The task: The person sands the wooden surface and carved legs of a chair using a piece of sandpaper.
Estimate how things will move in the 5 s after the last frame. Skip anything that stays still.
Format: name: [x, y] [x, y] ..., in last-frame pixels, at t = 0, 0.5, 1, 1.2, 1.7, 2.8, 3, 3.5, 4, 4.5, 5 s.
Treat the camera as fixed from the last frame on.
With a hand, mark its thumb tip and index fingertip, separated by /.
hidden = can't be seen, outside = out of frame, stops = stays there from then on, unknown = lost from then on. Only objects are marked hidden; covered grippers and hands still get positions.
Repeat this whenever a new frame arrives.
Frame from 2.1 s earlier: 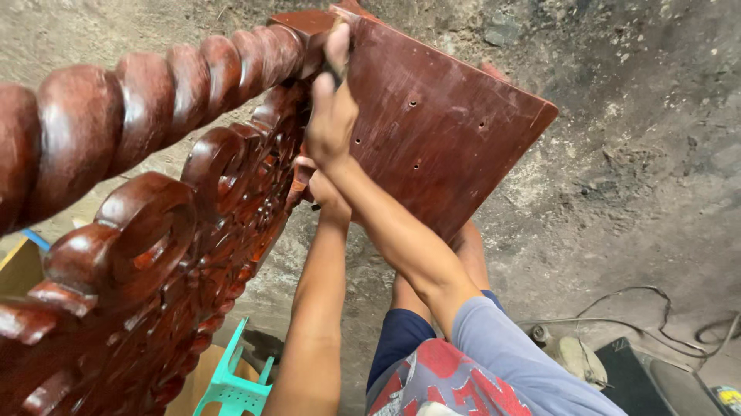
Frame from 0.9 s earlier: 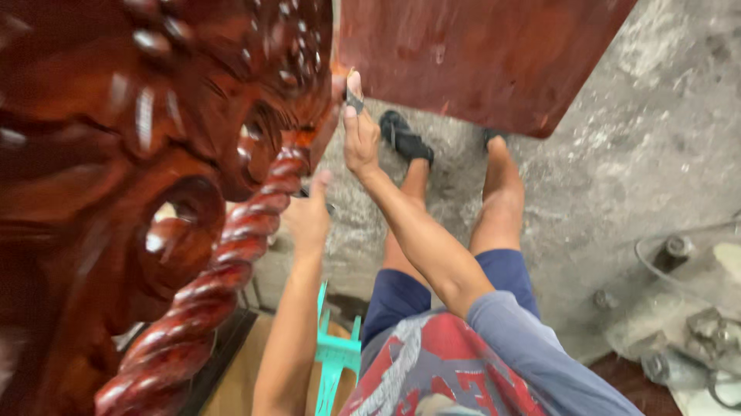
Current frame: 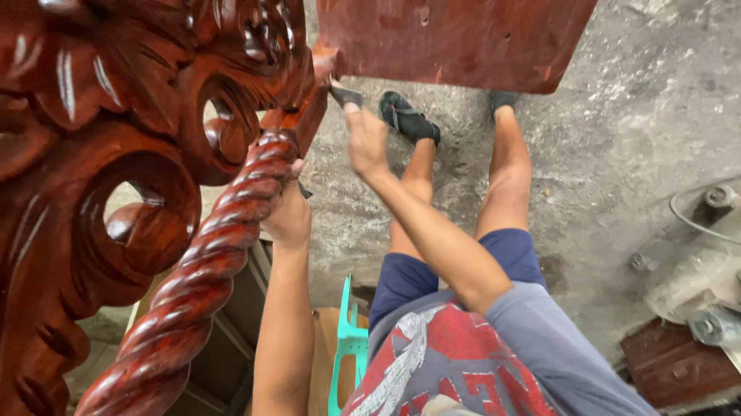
dark folded sandpaper piece: [346, 97] [320, 129] [327, 99] [296, 98] hidden hidden hidden [155, 99] [147, 93] [240, 105] [261, 91]
bunch of worn sandpaper pieces: [304, 192] [279, 207] [290, 174] hidden hidden outside outside [107, 173] [96, 186] [143, 163] [154, 185]
left hand: [299, 162]/[271, 149] [267, 179]/[263, 166] [277, 143]/[275, 129] [287, 142]/[280, 128] [211, 252]/[195, 231] outside [24, 168]/outside [95, 116]/[75, 101] [75, 118]/[76, 93] [104, 109]/[113, 90] [169, 123]/[126, 61]
right hand: [352, 104]/[345, 90] [345, 125]/[338, 128] [315, 126]/[306, 123] [323, 134]/[314, 123] [560, 113]/[556, 94] outside [8, 215]/outside [141, 80]/[119, 9] [154, 97]/[128, 36] [229, 140]/[205, 92] [274, 112]/[265, 77]

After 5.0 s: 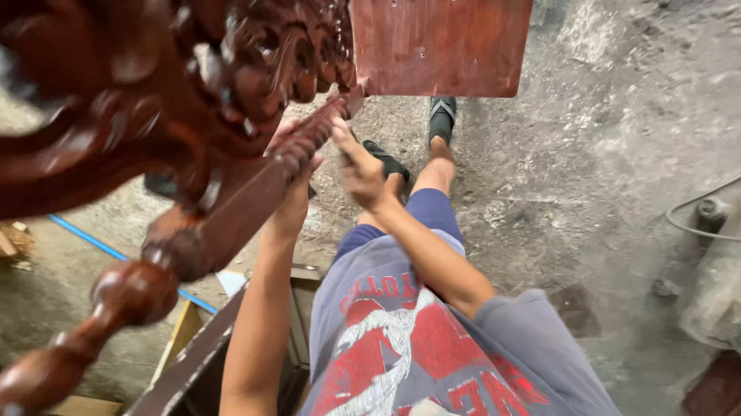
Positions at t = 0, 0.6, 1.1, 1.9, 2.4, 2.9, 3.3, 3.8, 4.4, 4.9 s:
dark folded sandpaper piece: [346, 144] [411, 173] [380, 122] [435, 200] [540, 160] [631, 133] [561, 163] [425, 159] [287, 150] [299, 167]
bunch of worn sandpaper pieces: [310, 191] [364, 177] [308, 194] [412, 226] [431, 204] [542, 114] [514, 181] [257, 242] [248, 227] [248, 221]
left hand: [321, 156]/[305, 128] [384, 172]/[383, 169] [311, 166]/[318, 170] [421, 208]/[421, 157] [461, 188]/[454, 148] [541, 120]/[525, 105] [537, 179]/[530, 158] [264, 231]/[239, 207] [253, 204]/[248, 210] [257, 195]/[217, 168]
right hand: [354, 156]/[349, 136] [419, 170]/[402, 169] [373, 128]/[360, 113] [438, 200]/[431, 187] [559, 165]/[545, 152] [651, 125]/[642, 102] [562, 177]/[544, 155] [426, 171]/[411, 140] [290, 169]/[292, 165] [292, 178]/[288, 135]

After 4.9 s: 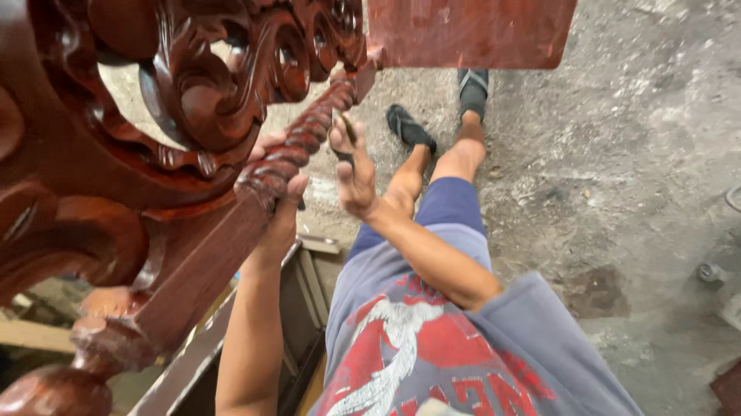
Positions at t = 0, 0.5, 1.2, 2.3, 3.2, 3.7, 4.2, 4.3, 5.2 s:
dark folded sandpaper piece: [345, 144] [309, 131] [346, 174] outside [120, 59] [121, 91] [98, 36] [94, 25] outside
bunch of worn sandpaper pieces: [301, 203] hidden hidden hidden [56, 162] hidden hidden hidden outside
left hand: [309, 177]/[267, 150] [303, 176]/[282, 156] [279, 163]/[283, 158] [240, 162]/[217, 139] [91, 146]/[64, 119] unknown
right hand: [339, 157]/[332, 111] [320, 154]/[306, 122] [356, 179]/[345, 138] outside [137, 89]/outside [152, 148]/[46, 76] unknown

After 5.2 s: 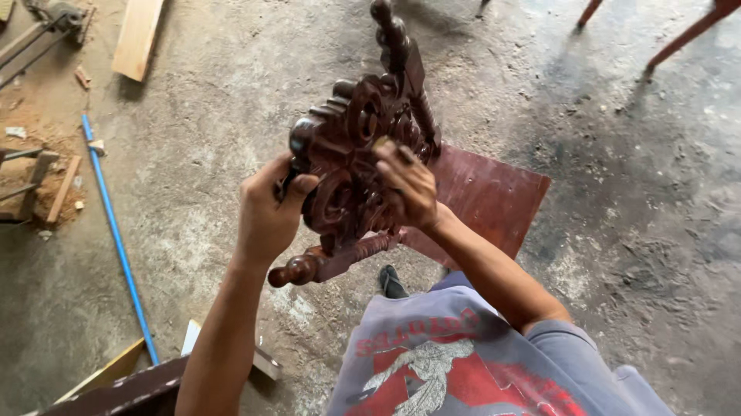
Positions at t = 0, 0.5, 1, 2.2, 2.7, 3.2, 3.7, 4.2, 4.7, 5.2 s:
dark folded sandpaper piece: [394, 151] [373, 121] [357, 130] [364, 172] [354, 145] [388, 136] [381, 134] [358, 126] [422, 202] outside
bunch of worn sandpaper pieces: [284, 185] [61, 226] [138, 256] [329, 166] [332, 173] [327, 175] [324, 168] [314, 147] hidden hidden
left hand: [319, 169]/[314, 154] [98, 194]/[93, 183] [187, 210]/[175, 184] [308, 152]/[308, 118] [315, 159]/[314, 128] [310, 171]/[313, 129] [305, 168]/[312, 126] [299, 147]/[303, 112] [310, 169]/[307, 145] [390, 216]/[386, 190]
right hand: [382, 180]/[370, 155] [367, 135]/[362, 104] [358, 152]/[357, 128] [367, 161]/[368, 134] [369, 158]/[371, 133] [377, 140]/[378, 131] [376, 143]/[369, 145] [362, 136]/[355, 135] [423, 208]/[420, 195] outside

